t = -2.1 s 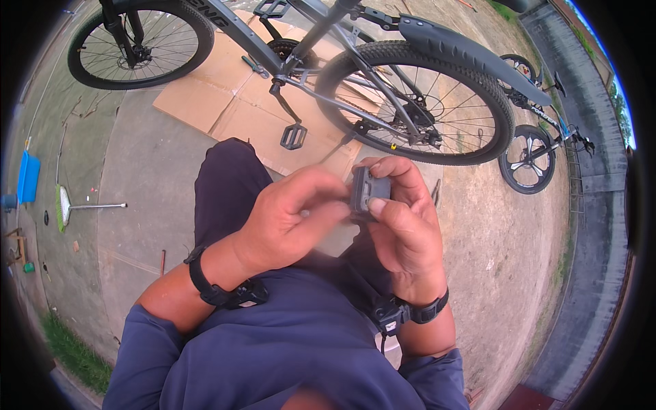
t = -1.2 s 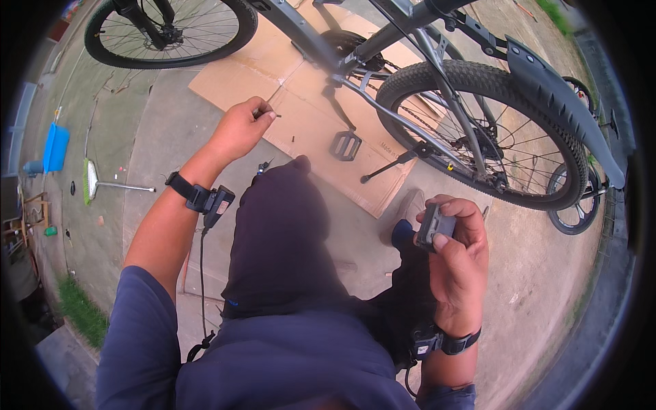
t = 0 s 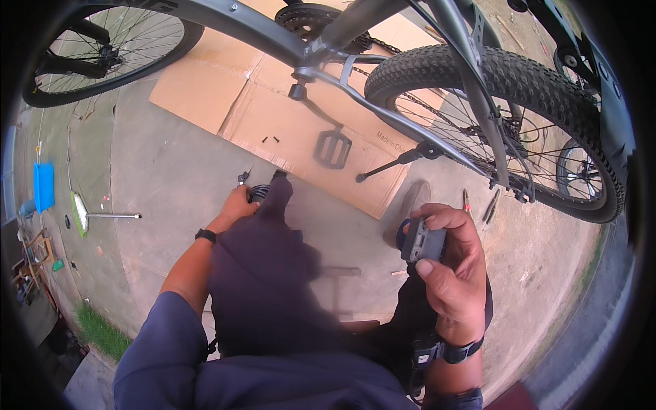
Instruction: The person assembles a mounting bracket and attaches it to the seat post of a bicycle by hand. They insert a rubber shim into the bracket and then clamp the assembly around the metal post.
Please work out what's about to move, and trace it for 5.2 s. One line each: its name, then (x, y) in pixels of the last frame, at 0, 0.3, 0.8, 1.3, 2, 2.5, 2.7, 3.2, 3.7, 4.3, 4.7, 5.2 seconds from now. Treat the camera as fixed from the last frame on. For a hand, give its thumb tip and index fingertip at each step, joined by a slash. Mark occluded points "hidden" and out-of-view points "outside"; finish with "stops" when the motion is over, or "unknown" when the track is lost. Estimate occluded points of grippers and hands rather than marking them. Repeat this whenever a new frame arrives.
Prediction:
black clamp bracket with red button: (423, 242) (421, 275) (404, 409) outside outside outside outside (457, 406) (490, 397) (568, 353) hidden hidden
left hand: (254, 201)/(249, 191) (234, 163)/(227, 147) (373, 394)/(406, 344) outside outside outside/(434, 397) outside/(433, 388) outside/(466, 368) outside/(501, 362) unknown
right hand: (418, 270)/(430, 223) (407, 307)/(428, 249) outside/(424, 391) outside outside outside outside outside/(473, 398) outside/(515, 362) unknown

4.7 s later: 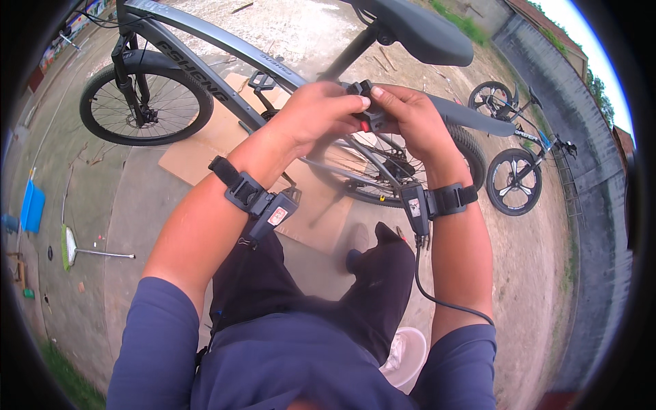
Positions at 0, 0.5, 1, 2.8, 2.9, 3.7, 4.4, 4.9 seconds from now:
black clamp bracket with red button: (367, 107) (370, 80) (372, 75) (361, 67) (361, 68) (359, 70) (350, 63) (352, 62)
left hand: (366, 99)/(360, 103) (368, 68)/(366, 80) (373, 67)/(369, 77) (366, 56)/(352, 55) (366, 56)/(352, 55) (357, 59)/(343, 55) (340, 67)/(333, 45) (340, 60)/(337, 48)
right hand: (375, 87)/(362, 97) (375, 60)/(365, 67) (375, 58)/(366, 64) (367, 47)/(355, 50) (367, 47)/(355, 50) (365, 47)/(352, 50) (357, 45)/(345, 47) (368, 55)/(354, 51)

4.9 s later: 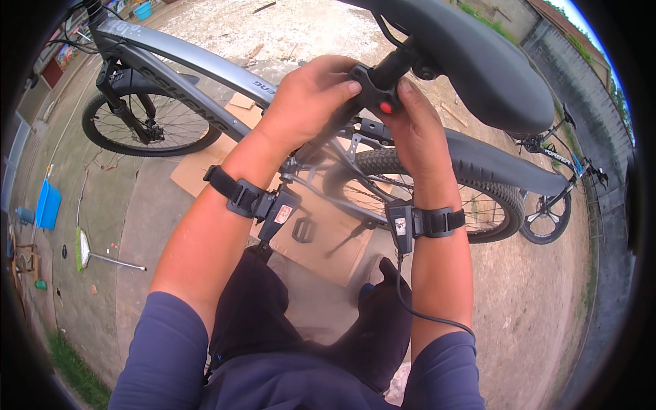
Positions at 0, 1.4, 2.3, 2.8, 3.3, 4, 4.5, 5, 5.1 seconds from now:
left hand: (357, 88)/(354, 69) (348, 80)/(349, 73) stops
right hand: (396, 83)/(378, 73) (368, 104)/(381, 83) (380, 107)/(386, 86) stops

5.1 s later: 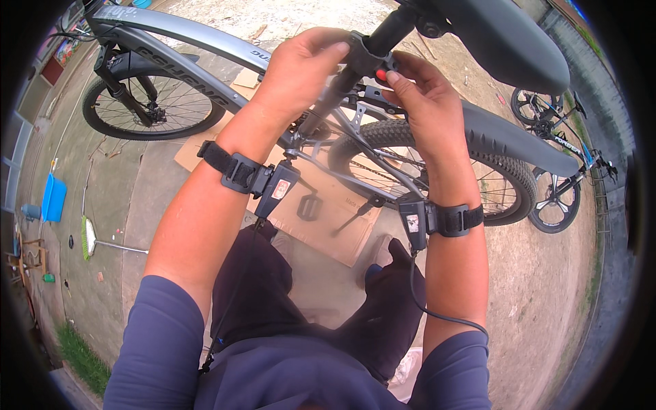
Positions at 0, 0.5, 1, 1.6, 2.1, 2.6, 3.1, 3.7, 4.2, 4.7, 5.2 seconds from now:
black clamp bracket with red button: (368, 59) (358, 74) (356, 78) stops
black rubber shim strip: hidden hidden hidden hidden hidden (268, 234) (268, 234) (268, 234) (273, 230) (271, 219) (268, 207)
left hand: (347, 46)/(351, 36) (339, 61)/(340, 48) (333, 70)/(332, 54) (275, 211)/(282, 198) (246, 230)/(249, 225) (211, 260)/(211, 260) (240, 297)/(239, 295) (263, 253)/(263, 246) (273, 246)/(275, 242) (274, 245)/(278, 242) (259, 206)/(259, 202)
right hand: (390, 72)/(392, 58) (382, 82)/(385, 65) (385, 89)/(387, 71) (381, 224)/(375, 216) (371, 246)/(369, 242) (360, 250)/(361, 247) (366, 249)/(367, 245) (366, 250)/(367, 247) (366, 257)/(365, 252) (363, 258)/(363, 251) (345, 245)/(344, 236)

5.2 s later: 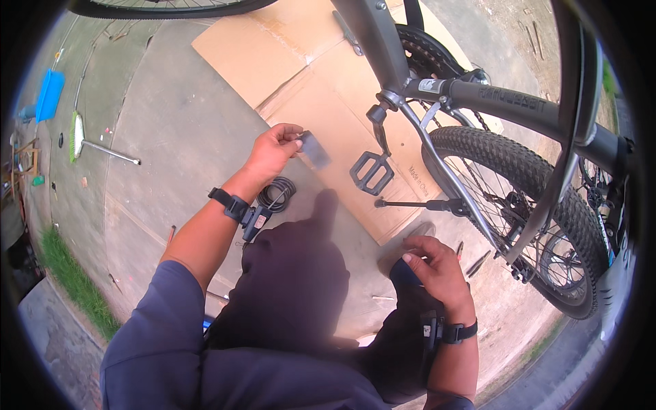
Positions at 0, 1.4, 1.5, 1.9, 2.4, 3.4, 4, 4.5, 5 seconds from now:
black clamp bracket with red button: hidden hidden hidden hidden hidden (606, 129) hidden (619, 131) (620, 134)
black rubber shim strip: (313, 150) outside outside (507, 399) (559, 286) hidden hidden hidden hidden
left hand: (299, 143)/(301, 135) outside outside outside/(531, 376) (530, 342)/(578, 235) unknown
right hand: (407, 257)/(408, 241) outside outside (450, 401)/(480, 409) (502, 337)/(547, 341) (604, 163)/(611, 135) unknown

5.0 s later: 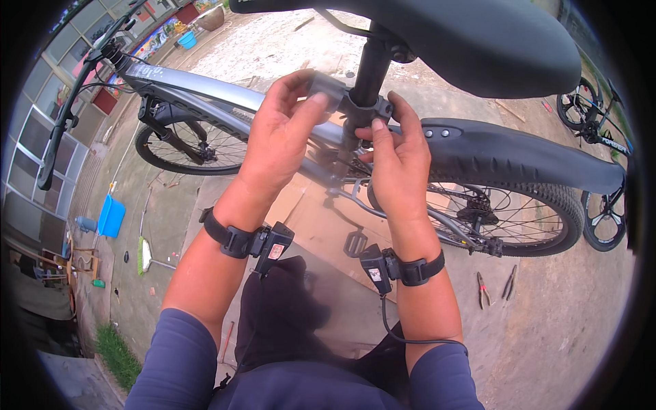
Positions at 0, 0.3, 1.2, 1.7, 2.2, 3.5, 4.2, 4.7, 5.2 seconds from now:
black clamp bracket with red button: (364, 112) (367, 112) (372, 117) (369, 118) (363, 118) (360, 107) (363, 106) (369, 106) (447, 172)
black rubber shim strip: (327, 92) (327, 96) hidden hidden hidden hidden hidden hidden (360, 163)
left hand: (321, 97)/(314, 73) (318, 103)/(311, 77) (351, 86)/(359, 110) (352, 87)/(360, 108) (345, 90)/(356, 114) (350, 140)/(351, 128) (341, 121)/(342, 110) (346, 119)/(348, 102) (343, 157)/(350, 154)
right hand: (379, 121)/(392, 98) (376, 124)/(392, 101) (372, 123)/(385, 106) (367, 89)/(349, 93) (349, 78)/(348, 90) (349, 122)/(364, 95) (354, 125)/(360, 83) (362, 121)/(364, 68) (438, 187)/(442, 116)

